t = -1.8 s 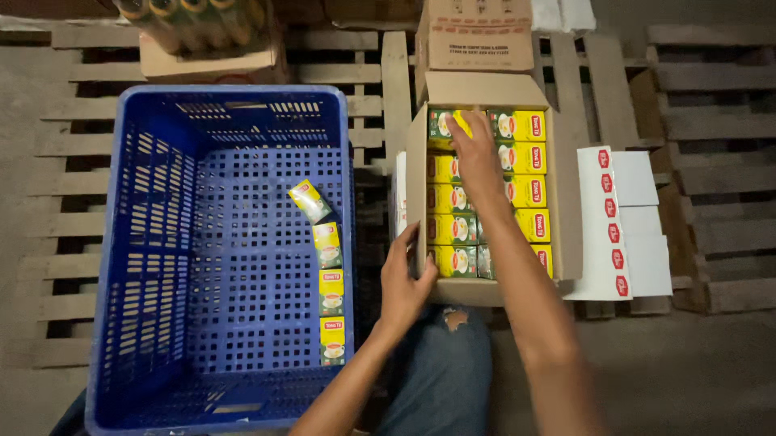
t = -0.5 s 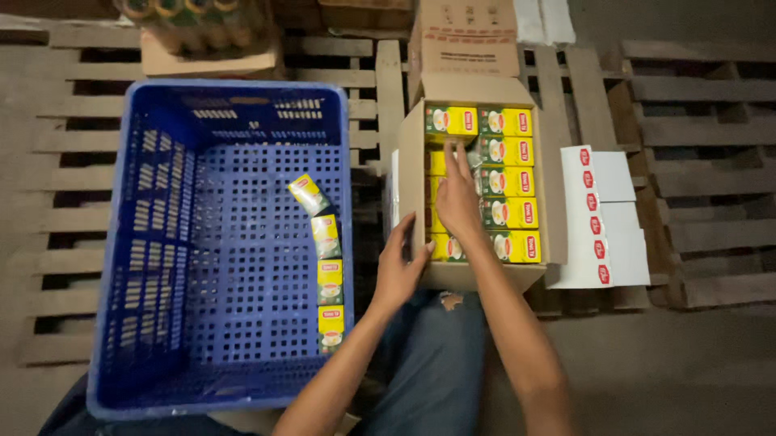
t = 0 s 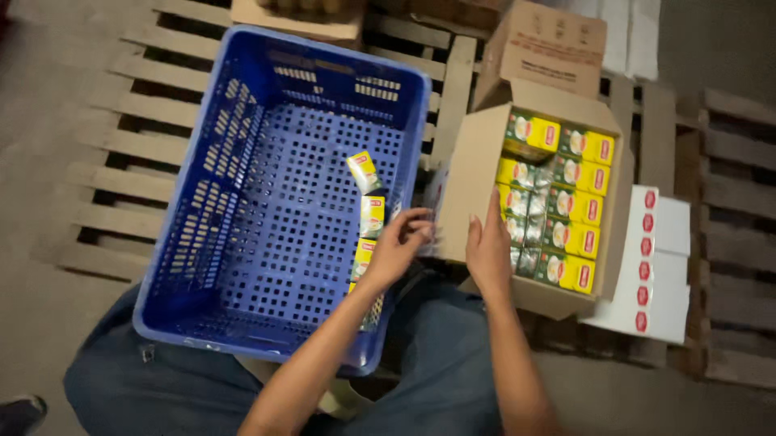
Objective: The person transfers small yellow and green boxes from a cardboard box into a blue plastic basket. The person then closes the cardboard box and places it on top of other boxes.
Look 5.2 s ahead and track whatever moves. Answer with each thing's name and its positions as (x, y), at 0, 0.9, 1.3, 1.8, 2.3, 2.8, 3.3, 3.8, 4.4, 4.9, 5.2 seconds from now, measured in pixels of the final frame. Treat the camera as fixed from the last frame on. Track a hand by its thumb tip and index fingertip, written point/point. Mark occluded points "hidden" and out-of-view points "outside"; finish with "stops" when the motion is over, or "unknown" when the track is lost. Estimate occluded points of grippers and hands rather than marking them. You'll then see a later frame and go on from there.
yellow and green tea box: (364, 172) (364, 174) (338, 163) (367, 159) (484, 249) (543, 255) (541, 164) (525, 162) (524, 162) (531, 164) (531, 164)
left hand: (430, 231)/(429, 211) (387, 177)/(337, 165) (348, 177)/(327, 160) (372, 180)/(352, 143) (472, 278)/(481, 207) (509, 275)/(514, 209) (494, 274)/(490, 256) (492, 273)/(489, 251) (490, 273)/(486, 255) (490, 273)/(487, 254) (464, 287)/(470, 246)
right hand: (475, 221)/(494, 189) (473, 220)/(496, 192) (475, 220)/(498, 192) (472, 216)/(482, 195) (517, 262)/(520, 223) (547, 280)/(546, 233) (544, 182)/(552, 143) (527, 181)/(533, 145) (499, 187)/(528, 136) (507, 191)/(527, 142) (477, 217)/(491, 187)

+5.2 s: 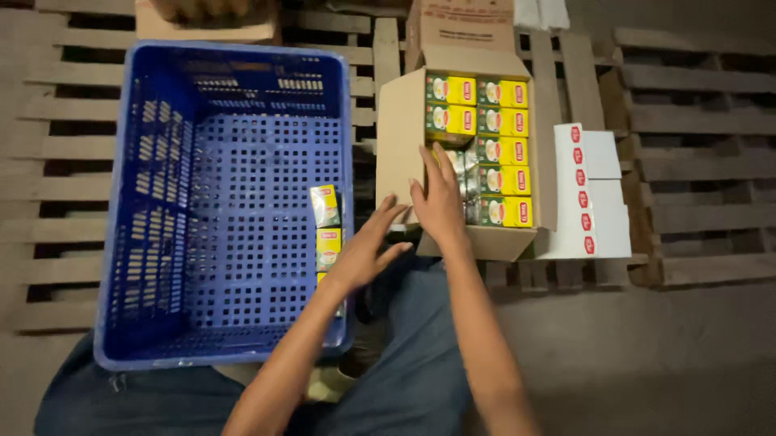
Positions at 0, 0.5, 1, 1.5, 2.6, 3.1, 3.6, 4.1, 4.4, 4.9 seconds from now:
yellow and green tea box: (325, 205) (325, 205) (328, 210) (321, 209) (397, 200) (483, 158) (457, 142) (453, 147) stops
left hand: (413, 244)/(411, 206) (316, 220)/(312, 202) (325, 209)/(307, 191) (332, 211)/(309, 200) (386, 230)/(374, 179) (449, 231)/(445, 175) (438, 234)/(438, 192) (439, 236)/(437, 195) stops
right hand: (413, 178)/(419, 147) (421, 198)/(410, 179) (421, 203)/(407, 184) (420, 197)/(403, 183) (414, 237)/(415, 196) (497, 182)/(503, 134) (468, 162)/(466, 121) (454, 161)/(449, 131) (456, 168)/(446, 132) (451, 177)/(450, 128)

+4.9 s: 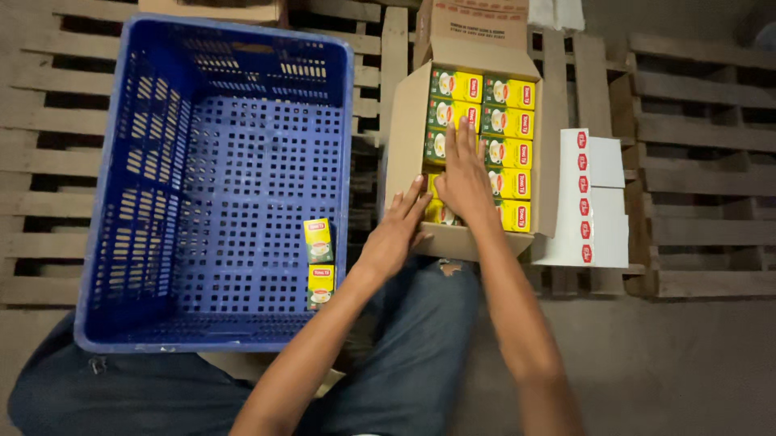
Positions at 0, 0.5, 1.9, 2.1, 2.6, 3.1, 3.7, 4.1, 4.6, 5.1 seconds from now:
yellow and green tea box: (318, 240) (318, 240) (327, 237) (326, 236) (309, 226) (282, 202) (400, 229) (448, 233) (457, 178) (455, 171)
left hand: (430, 235)/(432, 196) (382, 235)/(377, 188) (338, 241)/(309, 235) (342, 243)/(303, 230) (316, 246)/(289, 227) (289, 226)/(257, 194) (384, 258)/(389, 197) (437, 256)/(446, 201) (431, 257)/(436, 215) (424, 258)/(434, 216)
right hand: (447, 174)/(449, 124) (417, 187)/(415, 172) (409, 187)/(406, 167) (408, 185)/(407, 168) (412, 187)/(410, 171) (412, 183)/(418, 164) (411, 256)/(428, 204) (447, 257)/(452, 211) (464, 201)/(466, 156) (456, 187)/(451, 148)

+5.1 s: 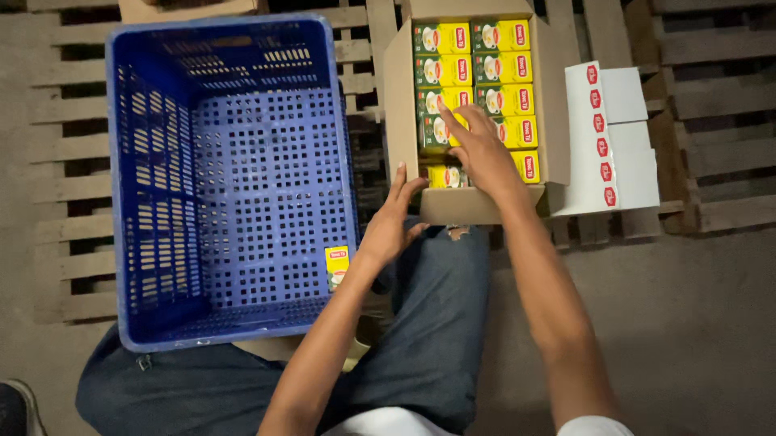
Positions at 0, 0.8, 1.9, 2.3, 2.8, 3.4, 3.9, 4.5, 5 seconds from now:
yellow and green tea box: (338, 268) (338, 268) (338, 268) (338, 268) (345, 271) (342, 268) (327, 259) (311, 197) (443, 183)
left hand: (426, 226)/(429, 181) (425, 228)/(427, 180) (420, 226)/(407, 172) (313, 220)/(310, 205) (356, 267)/(332, 249) (360, 271)/(332, 246) (318, 260)/(314, 249) (315, 219)/(289, 188) (418, 208)/(429, 151)
right hand: (451, 148)/(439, 108) (430, 161)/(436, 111) (462, 151)/(467, 125) (436, 178)/(431, 172) (423, 175)/(422, 169) (422, 174)/(422, 168) (428, 173)/(428, 165) (427, 181)/(420, 168) (432, 212)/(433, 149)

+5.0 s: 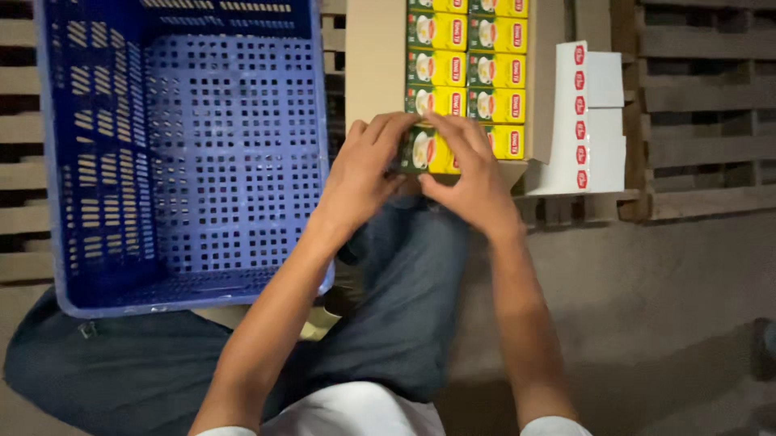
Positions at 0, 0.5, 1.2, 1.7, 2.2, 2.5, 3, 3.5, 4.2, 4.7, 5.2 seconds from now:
white cardboard carton: (466, 70) (466, 70) (466, 70) (466, 70) (466, 70) (466, 70) (466, 70) (466, 70) (466, 70) (466, 70) (480, 57)
yellow and green tea box: (434, 150) (444, 117) (436, 135) (434, 140) (434, 140) (434, 140) (434, 140) (434, 140) hidden hidden hidden
left hand: (403, 177)/(422, 114) (411, 168)/(407, 109) (412, 183)/(418, 126) (419, 181)/(421, 134) (452, 131)/(448, 84) (448, 125)/(444, 83) (433, 144)/(430, 97) (398, 130)/(382, 93) (398, 40)/(382, 7) outside (399, 104)/(382, 103)
right hand: (418, 182)/(425, 112) (447, 144)/(457, 92) (434, 156)/(430, 109) (430, 153)/(422, 127) (449, 103)/(470, 64) (446, 99)/(466, 61) (515, 160)/(541, 147) (521, 221)/(505, 197) (450, 148)/(499, 172) (466, 135)/(515, 137) (545, 68)/(560, 38)

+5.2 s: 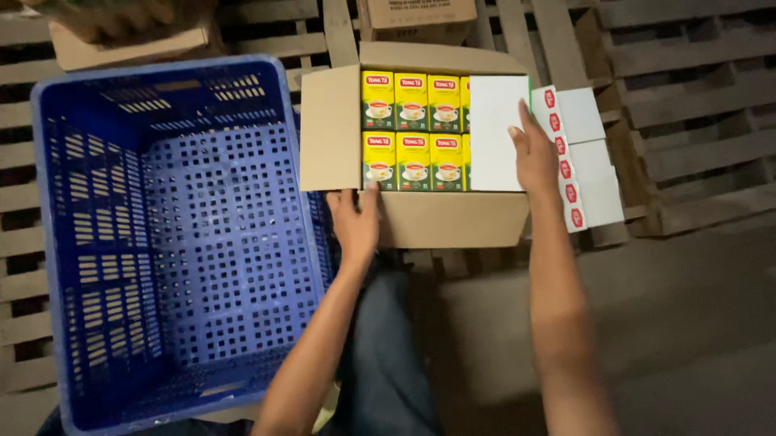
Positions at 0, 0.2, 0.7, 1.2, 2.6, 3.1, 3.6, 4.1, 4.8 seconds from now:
left hand: (375, 186)/(360, 183) (352, 183)/(333, 168) (350, 212)/(385, 183) (369, 180)/(369, 173) (398, 162)/(362, 142) (374, 158)/(346, 139) (367, 156)/(362, 125) (395, 176)/(382, 146) (389, 170)/(355, 155)
right hand: (513, 129)/(522, 101) (511, 133)/(519, 105) (538, 169)/(517, 146) (530, 179)/(533, 199) (514, 97)/(530, 87) (385, 173)/(417, 138) (429, 177)/(499, 154) (401, 155)/(422, 122) (500, 93)/(524, 90)

